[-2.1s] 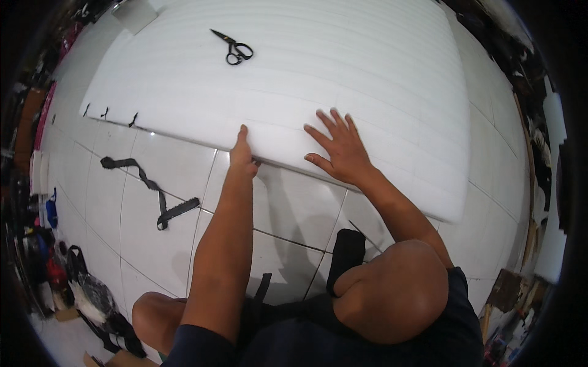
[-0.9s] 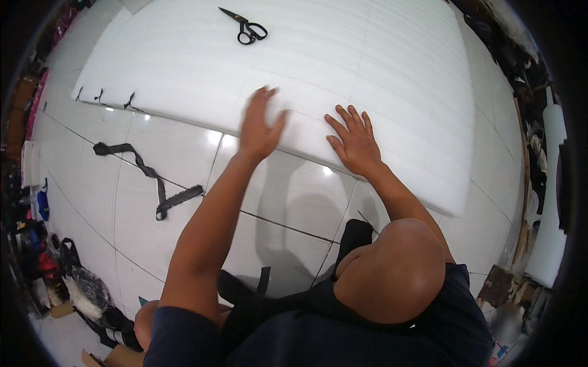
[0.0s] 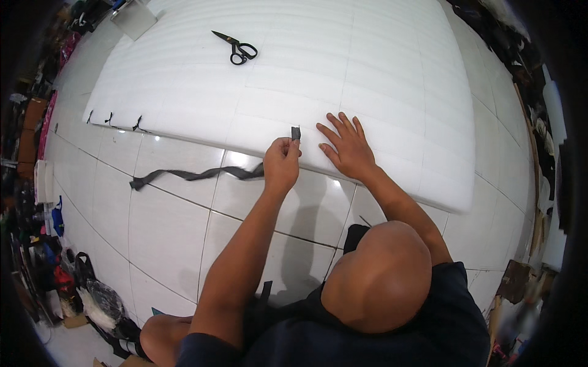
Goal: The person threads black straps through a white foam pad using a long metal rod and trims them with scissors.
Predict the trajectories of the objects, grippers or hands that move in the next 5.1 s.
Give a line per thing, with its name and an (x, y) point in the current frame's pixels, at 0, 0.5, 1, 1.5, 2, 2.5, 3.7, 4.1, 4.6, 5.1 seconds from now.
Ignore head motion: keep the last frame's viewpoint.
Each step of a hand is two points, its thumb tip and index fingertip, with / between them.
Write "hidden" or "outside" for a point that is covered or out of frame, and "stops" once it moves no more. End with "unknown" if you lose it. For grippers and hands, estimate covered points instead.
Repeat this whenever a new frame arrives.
long red-handled screwdriver: (367, 222) (367, 222) (367, 222) (383, 177) (351, 152) (331, 140) (308, 129) (305, 127) (321, 116) (370, 90)
long black fabric strap: (219, 171) (251, 158) (239, 159) (201, 181) (188, 186) (189, 184) (183, 183) (188, 177) (209, 184) (223, 195)
large white foam pad: (296, 64) (296, 64) (296, 64) (296, 64) (296, 64) (296, 64) (270, 45) (266, 43) (272, 43) (292, 45)
left hand: (294, 144)/(294, 149) (295, 146)/(282, 155) (295, 147)/(260, 159) (296, 145)/(263, 159) (301, 143)/(267, 159) (300, 145)/(267, 159) (289, 137)/(276, 142) (296, 137)/(273, 142) (294, 141)/(277, 145) (286, 141)/(283, 154)
right hand: (324, 146)/(322, 126) (331, 147)/(332, 128) (401, 277)/(409, 272) (427, 218)/(428, 202) (427, 168)/(402, 150) (406, 138)/(378, 130) (326, 111)/(328, 115) (319, 112)/(323, 116) (356, 73)/(349, 80) (393, 127)/(397, 109)

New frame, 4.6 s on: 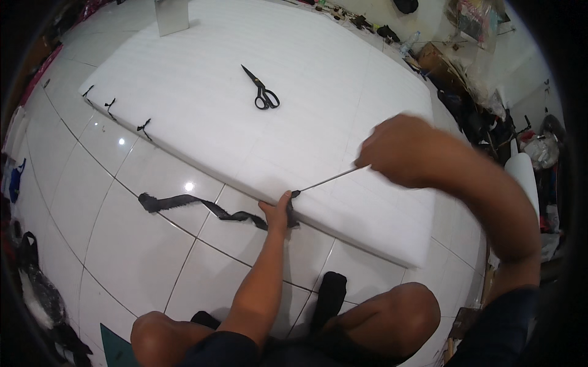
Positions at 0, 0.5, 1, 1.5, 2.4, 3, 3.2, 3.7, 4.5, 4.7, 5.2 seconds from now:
long red-handled screwdriver: (336, 177) (359, 160) (355, 170) stops
long black fabric strap: (221, 214) (220, 226) (229, 226) (228, 224) (233, 218) (227, 223) (225, 222) (223, 223) (215, 218) stops
large white foam pad: (287, 96) (295, 103) (294, 108) (290, 116) (291, 101) stops
left hand: (287, 191)/(266, 191) (281, 189)/(269, 200) (274, 185)/(277, 198) (276, 187)/(277, 203) (284, 200)/(280, 194) (281, 204)/(277, 199) (279, 205)/(276, 199) (281, 201)/(274, 198) (282, 199)/(279, 205) (281, 199)/(280, 204) (271, 199)/(258, 200)
right hand: (383, 156)/(371, 157) (373, 193)/(378, 179) (283, 209)/(276, 205) (278, 209)/(276, 207) (297, 220)/(294, 215) (294, 209)/(294, 206) (287, 199)/(286, 196) (281, 192)/(282, 190) (290, 207)/(293, 202) (286, 209)/(288, 204) (290, 204)/(294, 203)

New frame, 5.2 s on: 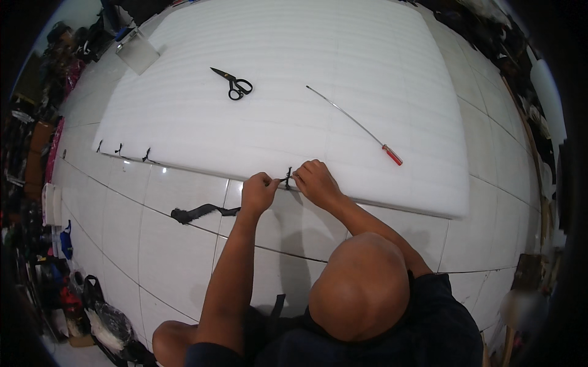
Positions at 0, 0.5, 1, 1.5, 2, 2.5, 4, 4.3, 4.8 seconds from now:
black scissors: (232, 83) (232, 83) (232, 83) (232, 83) (232, 83) (232, 83) (335, 174) (328, 178) (371, 137)
long black fabric strap: (228, 212) (227, 207) (234, 207) (234, 206) (232, 207) (229, 207) (236, 183) (227, 180) (160, 180)
left hand: (277, 179)/(267, 183) (284, 180)/(282, 178) (277, 179)/(278, 178) (279, 177)/(275, 176) (283, 174)/(283, 176) (274, 179)/(268, 182) (244, 178)/(242, 182) (235, 173)/(232, 176) (165, 175)/(162, 179)
right hand: (294, 179)/(298, 177) (292, 183)/(293, 180) (286, 180)/(277, 176) (286, 180)/(287, 176) (292, 178)/(292, 176) (298, 177)/(297, 175) (356, 198)/(366, 173) (347, 199)/(358, 185) (389, 160)/(395, 153)

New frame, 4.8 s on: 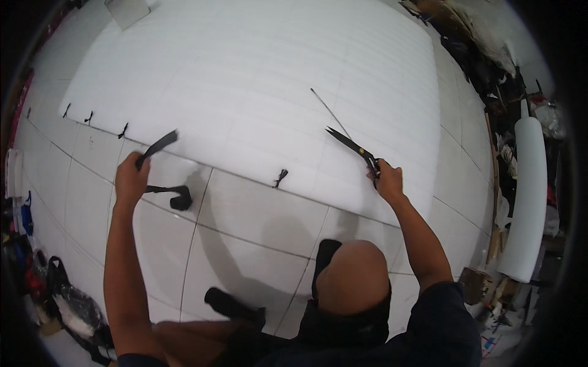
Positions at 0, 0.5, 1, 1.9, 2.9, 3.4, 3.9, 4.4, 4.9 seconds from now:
black scissors: (361, 151) (419, 214) (298, 264) hidden hidden hidden hidden outside outside
long red-handled screwdriver: (341, 126) (378, 206) (252, 262) (26, 98) hidden hidden hidden outside outside
long black fabric strap: (141, 162) outside hidden hidden hidden hidden hidden outside outside
left hand: (148, 158)/(143, 160) outside unknown
right hand: (370, 174)/(377, 169) (400, 265)/(413, 262) (285, 330)/(328, 330) unknown

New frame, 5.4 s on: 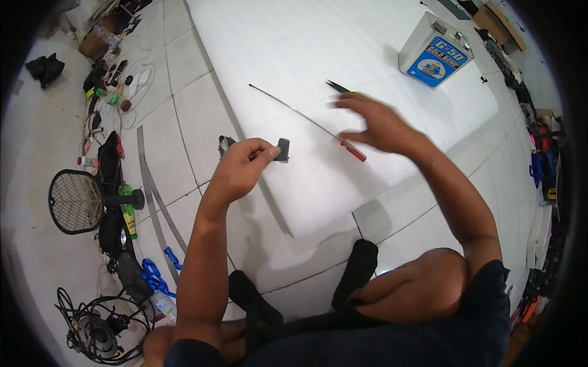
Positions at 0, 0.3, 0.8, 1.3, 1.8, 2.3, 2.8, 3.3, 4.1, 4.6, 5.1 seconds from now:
long red-handled screwdriver: (311, 120) (311, 120) (311, 120) (311, 120) (328, 143) (340, 195) (305, 188) (285, 176) (296, 173) (298, 167) (348, 51)
long black fabric strap: (227, 147) (229, 151) (244, 174) (237, 174) (242, 174) (246, 172) (244, 174) (241, 172) (253, 154) (249, 154) (251, 169)
large white foam pad: (326, 55) (326, 55) (326, 55) (326, 55) (326, 55) (326, 55) (326, 55) (326, 55) (334, 15) (318, 11) (323, 40)
left hand: (276, 148)/(275, 158) (265, 158)/(267, 165) (287, 186)/(274, 198) (288, 179)/(274, 182) (293, 179)/(273, 179) (297, 178)/(276, 175) (295, 178)/(272, 176) (290, 165)/(278, 175) (293, 164)/(285, 157) (283, 163)/(288, 159) (288, 168)/(276, 168)
right hand: (345, 134)/(337, 104) (287, 155)/(287, 154) (301, 176)/(304, 173) (304, 158)/(310, 137) (395, 174)/(384, 151) (414, 218)/(397, 200) (374, 199)/(365, 189) (313, 167)/(321, 168) (313, 157)/(318, 156) (321, 147)/(330, 147) (422, 76)/(427, 75)

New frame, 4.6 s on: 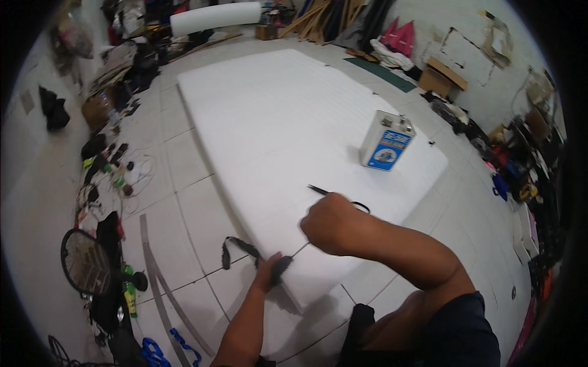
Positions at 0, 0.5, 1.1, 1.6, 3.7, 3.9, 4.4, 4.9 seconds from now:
long red-handled screwdriver: (301, 249) (325, 165) (320, 205) (327, 206) stops
long black fabric strap: (248, 249) (249, 262) (250, 267) (238, 269) stops
large white foam pad: (299, 128) (302, 153) stops
left hand: (278, 254)/(280, 251) (283, 258)/(269, 261) (275, 278)/(263, 285) (269, 279)/(270, 279) (272, 269)/(270, 267) (269, 269)/(272, 271) (268, 266)/(270, 269) (271, 270)/(272, 272)
right hand: (318, 232)/(323, 231) (372, 176)/(376, 173) (324, 247)/(321, 238) (280, 284)/(285, 287) (274, 268)/(279, 264) (276, 272)/(277, 266) (278, 270)/(278, 265) (288, 266)/(288, 263)

